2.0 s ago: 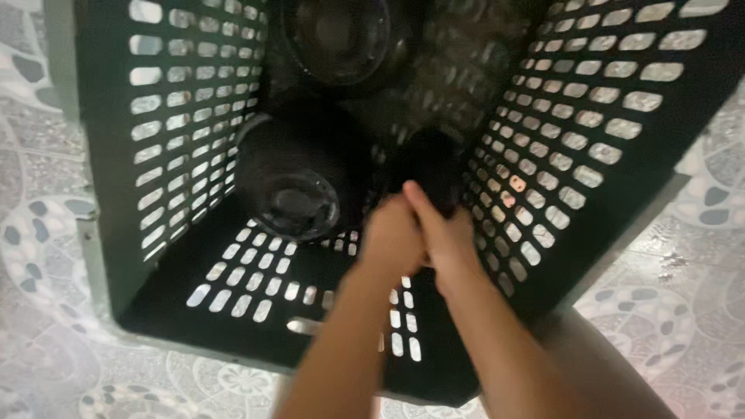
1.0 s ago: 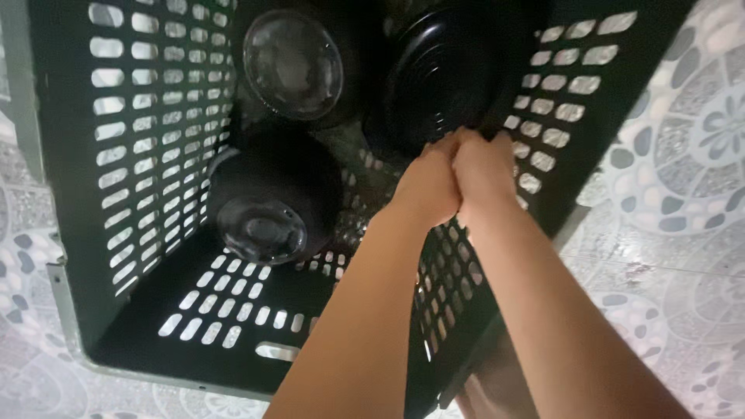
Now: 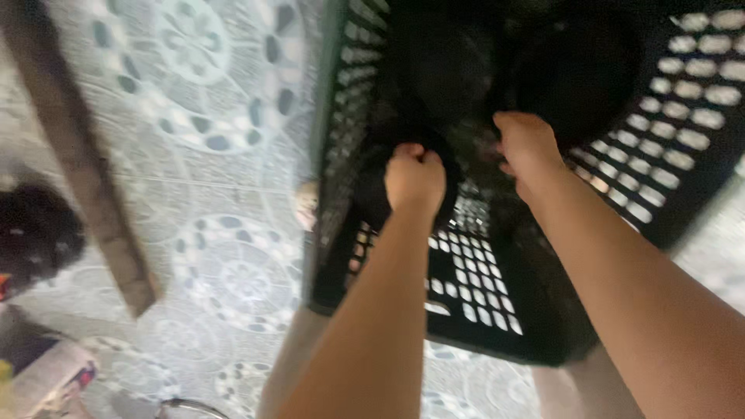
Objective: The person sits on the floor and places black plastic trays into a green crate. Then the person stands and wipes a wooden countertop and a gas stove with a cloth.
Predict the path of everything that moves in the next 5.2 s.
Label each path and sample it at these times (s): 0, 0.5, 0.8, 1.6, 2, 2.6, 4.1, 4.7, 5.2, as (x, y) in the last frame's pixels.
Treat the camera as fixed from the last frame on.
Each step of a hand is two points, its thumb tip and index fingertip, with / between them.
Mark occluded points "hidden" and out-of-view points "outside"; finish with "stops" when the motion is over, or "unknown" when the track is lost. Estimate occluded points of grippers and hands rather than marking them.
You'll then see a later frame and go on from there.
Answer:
green plastic crate: (501, 163) (501, 163) (501, 163) (501, 163) (501, 163) (501, 163) (488, 157) (479, 172) (529, 99)
stack of black plastic bowls: (440, 70) (440, 70) (446, 44) (461, 61) (487, 132) (415, 203) (419, 192) stops
left hand: (430, 155)/(416, 150) (431, 76)/(382, 105) (379, 51)/(372, 87) (381, 55)/(373, 80) (398, 100)/(392, 118) (378, 198)/(351, 200) (386, 302)/(383, 295) (377, 252)/(402, 241) (478, 168)/(481, 171)
right hand: (494, 115)/(497, 114) (430, 56)/outside outside outside (600, 72)/(610, 82) (475, 141)/(471, 162) (501, 328)/(540, 339) (547, 288)/(514, 271) (717, 125)/(659, 138)

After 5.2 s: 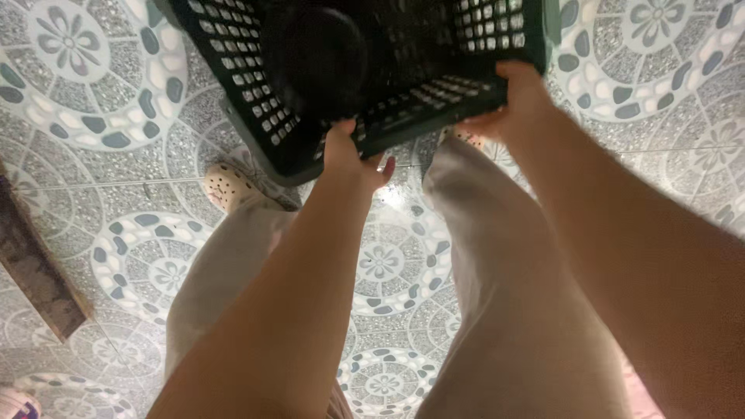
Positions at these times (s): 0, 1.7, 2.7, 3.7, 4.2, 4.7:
green plastic crate: (367, 58) (373, 28) (373, 28) (373, 28) (395, 60) (389, 62)
stack of black plastic trays: hidden outside (372, 53) (358, 56) (359, 70) (359, 70)
left hand: (348, 125)/(355, 129) (388, 57)/(383, 67) outside/(303, 54) (324, 61)/(277, 4) unknown
right hand: (501, 60)/(478, 79) outside (313, 97)/(354, 40) (381, 88)/(426, 67) (368, 159)/(375, 147) (400, 154)/(473, 160)

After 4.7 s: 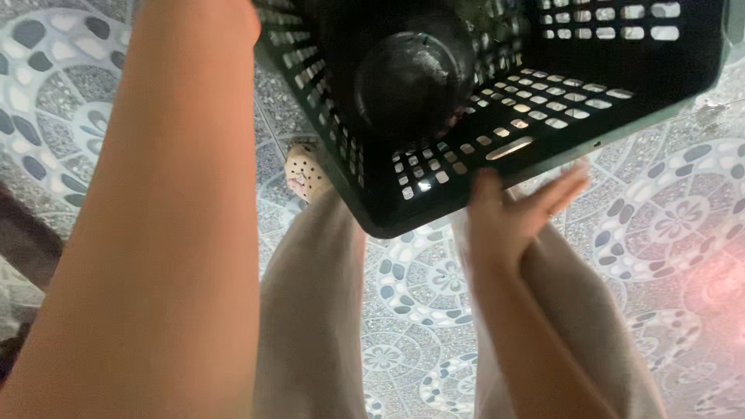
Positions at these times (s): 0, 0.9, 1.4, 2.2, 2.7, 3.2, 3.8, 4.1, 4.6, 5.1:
green plastic crate: (466, 81) (398, 38) outside outside outside outside outside hidden hidden hidden
left hand: outside (340, 62)/(347, 51) outside unknown
right hand: (485, 177)/(576, 164) (501, 19)/(472, 16) unknown

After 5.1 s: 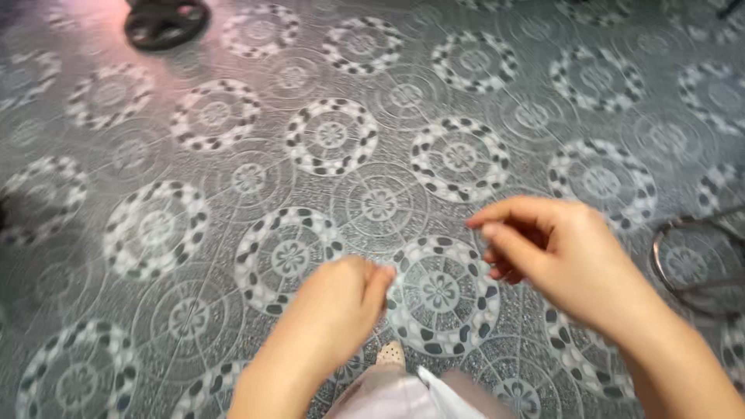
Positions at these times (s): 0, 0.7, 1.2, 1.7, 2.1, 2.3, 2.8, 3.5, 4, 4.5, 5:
left hand: (388, 274)/(372, 301) outside outside outside outside outside outside outside outside outside outside
right hand: (491, 233)/(474, 227) outside outside outside outside outside outside outside outside outside outside

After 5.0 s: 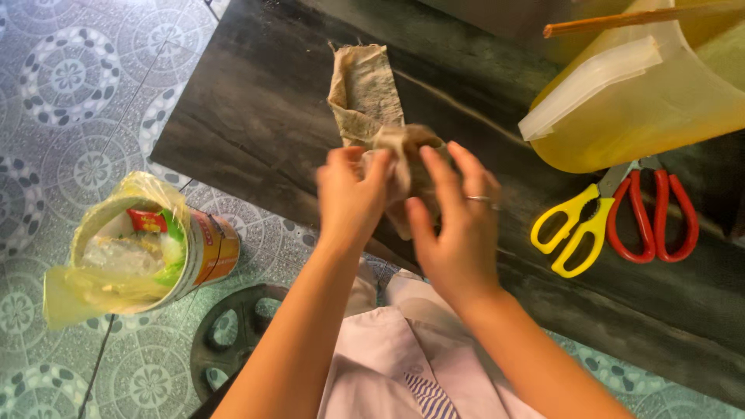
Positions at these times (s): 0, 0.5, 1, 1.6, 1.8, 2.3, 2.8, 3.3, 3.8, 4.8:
beige cloth rag: (382, 134) (381, 125) (324, 44) (357, 169) (421, 142) (306, 122) (296, 140) (308, 106) (298, 185) (321, 33)
left hand: (385, 150)/(370, 144) (270, 143)/(232, 107) (225, 125)/(201, 101) (276, 128)/(245, 73) (292, 132)/(261, 80) (291, 139)/(283, 89) (278, 139)/(279, 108) (303, 132)/(305, 70) (288, 223)/(295, 160) (305, 38)/(330, 1)
right hand: (415, 203)/(432, 154) (334, 158)/(349, 121) (279, 37)/(294, 1) (345, 210)/(371, 174) (400, 150)/(435, 126) (262, 167)/(290, 133) (252, 174)/(280, 134) (258, 125)/(295, 81) (246, 204)/(284, 165) (278, 33)/outside

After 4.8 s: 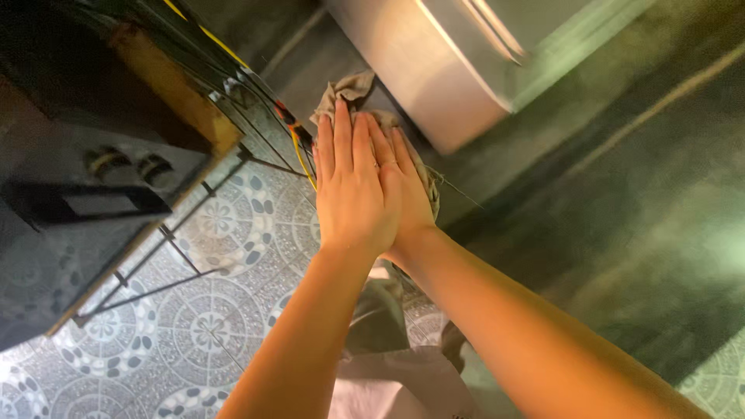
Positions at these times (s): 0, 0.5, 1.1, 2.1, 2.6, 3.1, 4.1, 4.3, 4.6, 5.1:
beige cloth rag: (372, 145) (291, 36) outside (284, 31) (366, 143) (475, 234) (569, 126) (569, 75) (639, 57) (698, 156)
left hand: (385, 165)/(359, 114) (297, 27)/outside outside (303, 27)/outside (400, 168)/(363, 123) (513, 254)/(478, 212) (605, 150)/(586, 96) (606, 87)/(583, 36) (692, 73)/(678, 16) outside
right hand: (344, 196)/(329, 139) (256, 74)/(239, 6) (216, 25)/outside (261, 75)/(245, 9) (353, 201)/(339, 142) (464, 258)/(467, 208) (524, 181)/(526, 114) (531, 136)/(532, 61) (588, 111)/(605, 38) (629, 217)/(643, 154)

